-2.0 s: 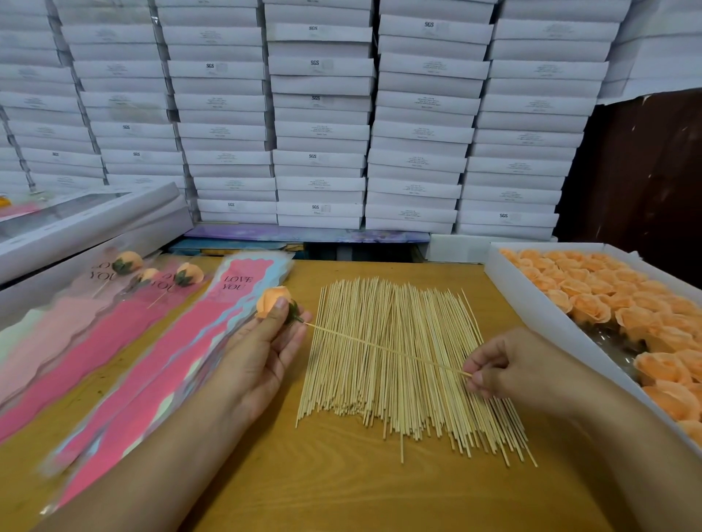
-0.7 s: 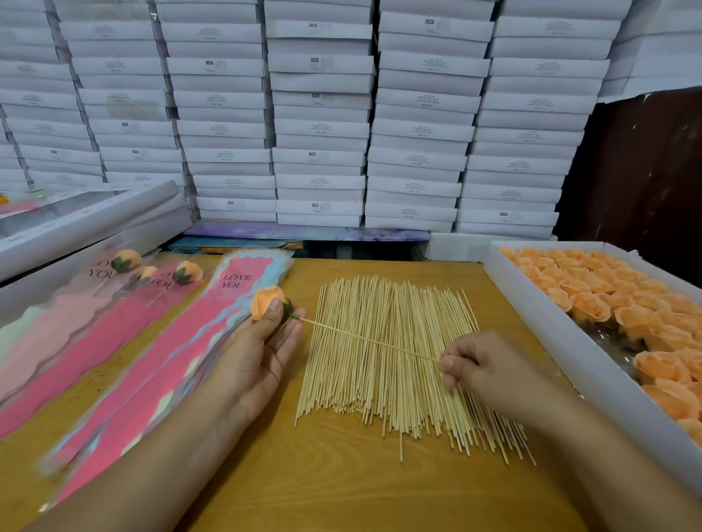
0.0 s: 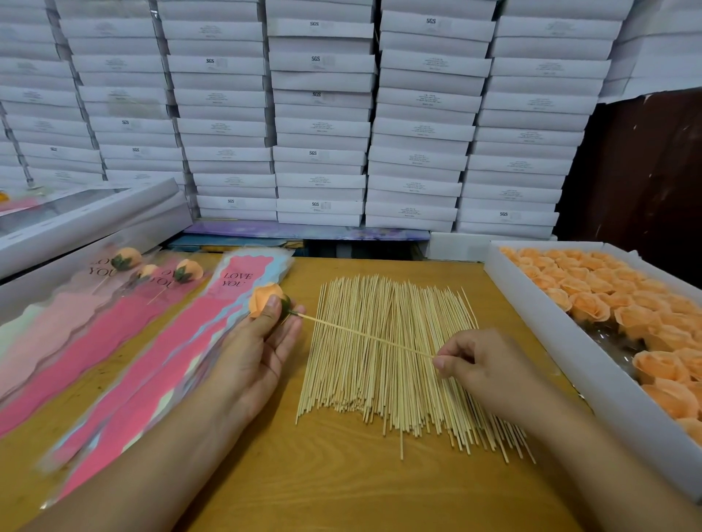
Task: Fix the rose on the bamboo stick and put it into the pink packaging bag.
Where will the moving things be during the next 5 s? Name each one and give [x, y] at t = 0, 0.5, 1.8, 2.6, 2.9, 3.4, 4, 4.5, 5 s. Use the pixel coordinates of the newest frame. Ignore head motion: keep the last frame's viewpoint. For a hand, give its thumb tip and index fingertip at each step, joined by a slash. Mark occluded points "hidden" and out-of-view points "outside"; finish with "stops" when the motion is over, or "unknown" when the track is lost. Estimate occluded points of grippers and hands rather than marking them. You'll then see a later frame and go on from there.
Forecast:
orange rose head: [269, 301] [270, 300] [295, 243] [392, 170] [394, 171] [391, 175] [389, 187] [410, 179] [441, 186]
bamboo stick: [417, 351] [416, 353] [409, 385] [438, 333] [438, 333] [438, 334] [438, 340] [438, 333] [449, 334]
pink LOVE YOU packaging bag: [175, 340] [175, 340] [175, 340] [175, 340] [169, 352] [155, 348] [213, 366] [405, 422] [446, 459]
left hand: [280, 302]/[292, 299] [281, 302]/[295, 299] [286, 290]/[299, 291] [202, 328]/[172, 334] [192, 333]/[160, 336] [169, 326]/[162, 337] [248, 296]/[256, 297] [399, 383]/[407, 389] [435, 474]/[428, 480]
right hand: [431, 354]/[438, 374] [436, 352]/[439, 384] [409, 412]/[408, 418] [435, 352]/[418, 353] [436, 353]/[420, 354] [433, 352]/[419, 354] [433, 351]/[416, 352] [430, 350]/[412, 348] [437, 337]/[420, 342]

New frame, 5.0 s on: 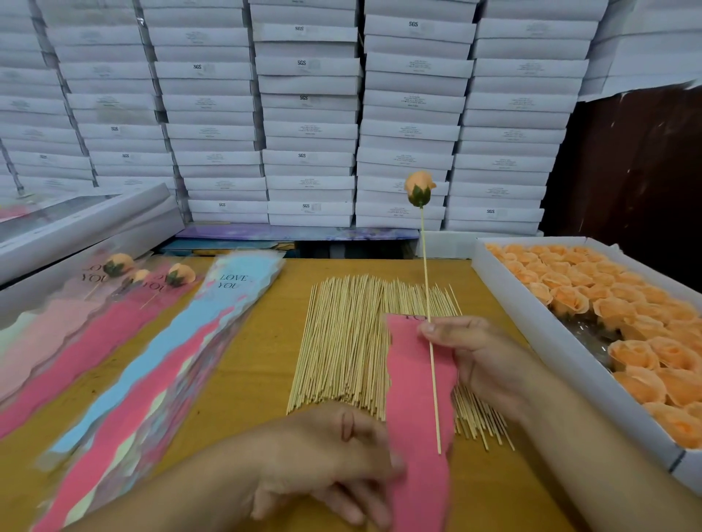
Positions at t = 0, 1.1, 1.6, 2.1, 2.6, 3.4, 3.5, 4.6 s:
orange rose head: [419, 188] [407, 179] [365, 171] [371, 180] [406, 184] [451, 68] [443, 70] [430, 71]
bamboo stick: [430, 329] [417, 328] [396, 339] [404, 340] [422, 331] [430, 216] [421, 215] [410, 218]
pink LOVE YOU packaging bag: [418, 444] [381, 454] [364, 479] [355, 481] [352, 487] [351, 490] stops
left hand: [414, 461]/[409, 467] [376, 361]/[382, 358] [371, 337]/[364, 337] [360, 335]/[365, 334] [363, 342]/[368, 339] [377, 368]/[366, 357] [380, 369]/[370, 358] [389, 378]/[376, 363]
right hand: [419, 332]/[404, 337] [406, 340]/[395, 345] [385, 354]/[374, 362] [393, 357]/[384, 361] [412, 339]/[401, 341] [416, 223]/[413, 227] [409, 223]/[406, 226] [397, 228]/[396, 230]

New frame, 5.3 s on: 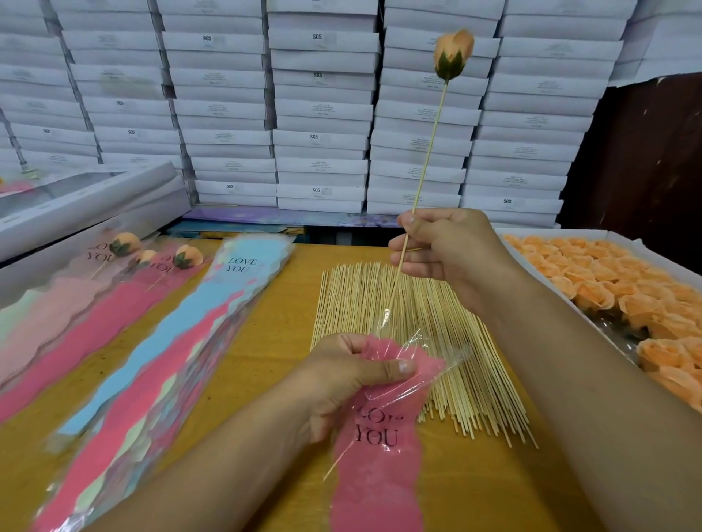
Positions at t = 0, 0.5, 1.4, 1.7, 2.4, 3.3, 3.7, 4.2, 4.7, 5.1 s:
orange rose head: [452, 54] [428, 81] [420, 110] [418, 124] [418, 149] [415, 169] [391, 194] [410, 216] [406, 244] [404, 251]
bamboo stick: [415, 211] [399, 232] [398, 259] [397, 273] [395, 299] [396, 329] [389, 356] [394, 375] [394, 394] [391, 406]
left hand: [413, 379]/[397, 358] [413, 368]/[405, 356] [405, 340]/[404, 354] [409, 343]/[414, 352] [409, 341]/[413, 353] [412, 345]/[415, 356] [399, 332]/[403, 347] [409, 341]/[406, 348] [406, 343]/[403, 351] [407, 337]/[403, 349]
right hand: [402, 219]/[399, 222] [386, 235]/[382, 239] [381, 275]/[380, 279] [383, 277]/[385, 284] [391, 268]/[390, 274] [399, 244]/[398, 244] [382, 273]/[378, 274] [395, 251]/[396, 262] [394, 280]/[391, 289] [400, 267]/[407, 272]

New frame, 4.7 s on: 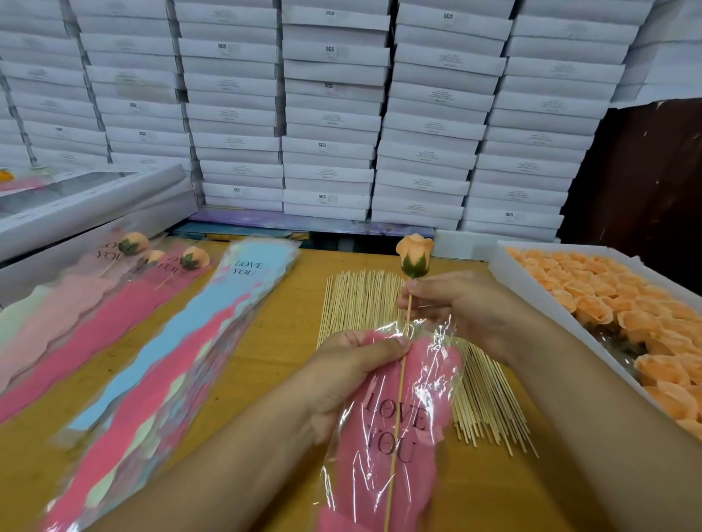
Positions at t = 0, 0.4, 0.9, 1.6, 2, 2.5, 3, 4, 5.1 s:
orange rose head: [415, 255] [413, 261] [410, 281] [393, 311] [392, 319] [388, 342] [384, 347] [373, 348] [426, 267]
bamboo stick: [399, 400] [396, 412] [394, 423] [377, 430] [377, 430] [370, 443] [371, 445] [366, 446] [414, 366]
pink LOVE YOU packaging bag: [377, 505] [376, 502] [374, 499] [366, 491] [369, 486] [362, 489] [366, 490] [367, 483] [409, 409]
left hand: [414, 350]/[409, 358] [415, 345]/[409, 356] [412, 347]/[409, 351] [398, 335]/[399, 351] [397, 323]/[396, 341] [396, 325]/[407, 322] [396, 326]/[407, 322] [381, 320]/[382, 319] [418, 369]/[417, 366]
right hand: [402, 288]/[399, 298] [408, 277]/[414, 281] [417, 259]/[402, 259] [399, 293]/[388, 287] [406, 279]/[381, 292] [404, 282]/[378, 290] [410, 282]/[386, 288] [416, 284]/[407, 279] [410, 319]/[406, 315]

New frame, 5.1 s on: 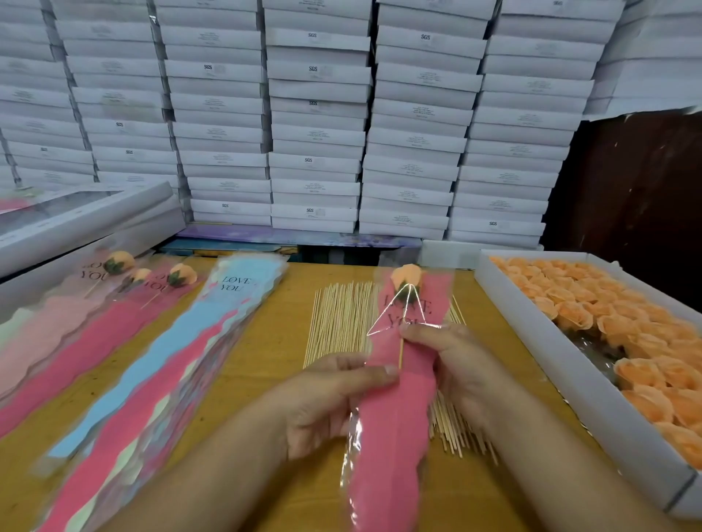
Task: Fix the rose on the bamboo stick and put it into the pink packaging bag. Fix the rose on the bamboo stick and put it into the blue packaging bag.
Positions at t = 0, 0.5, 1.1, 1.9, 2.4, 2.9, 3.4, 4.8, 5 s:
orange rose head: [407, 280] [383, 254] [424, 238] [347, 197] [216, 237] [143, 260] stops
bamboo stick: [399, 378] [386, 358] [413, 340] [326, 295] [190, 313] [93, 326] hidden hidden hidden
pink LOVE YOU packaging bag: [393, 422] [388, 396] [407, 379] [303, 348] [139, 356] [56, 360] [41, 355] stops
left hand: [401, 381]/[402, 377] [403, 381]/[404, 367] [419, 427]/[426, 405] [323, 333]/[328, 328] unknown
right hand: [394, 332]/[391, 327] [384, 341]/[377, 336] [408, 326]/[405, 318] [438, 303]/[414, 313] [436, 308]/[413, 313] [434, 311]/[412, 316] [428, 313]/[410, 316] [589, 339]/[602, 332] [585, 363]/[599, 359]

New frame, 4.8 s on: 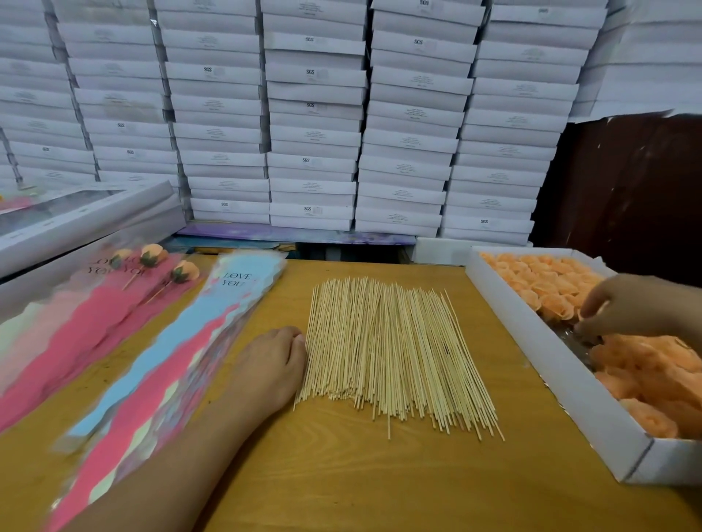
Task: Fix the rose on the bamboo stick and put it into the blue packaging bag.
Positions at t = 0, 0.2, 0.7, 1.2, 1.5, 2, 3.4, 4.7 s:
orange rose head: [614, 355] [618, 361] [612, 343] [397, 342] [357, 354] [338, 337] [316, 320] [264, 302]
bamboo stick: hidden hidden hidden hidden hidden hidden [431, 347] [409, 360]
left hand: [300, 334]/[303, 338] [300, 333]/[303, 340] [299, 333]/[303, 336] [363, 376]/[362, 328] [362, 384]/[377, 340] [355, 359]/[350, 348] [335, 337]/[333, 329] [276, 301]/[289, 303]
right hand: [568, 327]/[579, 320] [565, 350]/[577, 346] [589, 332]/[604, 328] [379, 351]/[379, 328] [341, 362]/[349, 341] [422, 316]/[421, 325] [429, 343]/[436, 363] [429, 370]/[425, 373]

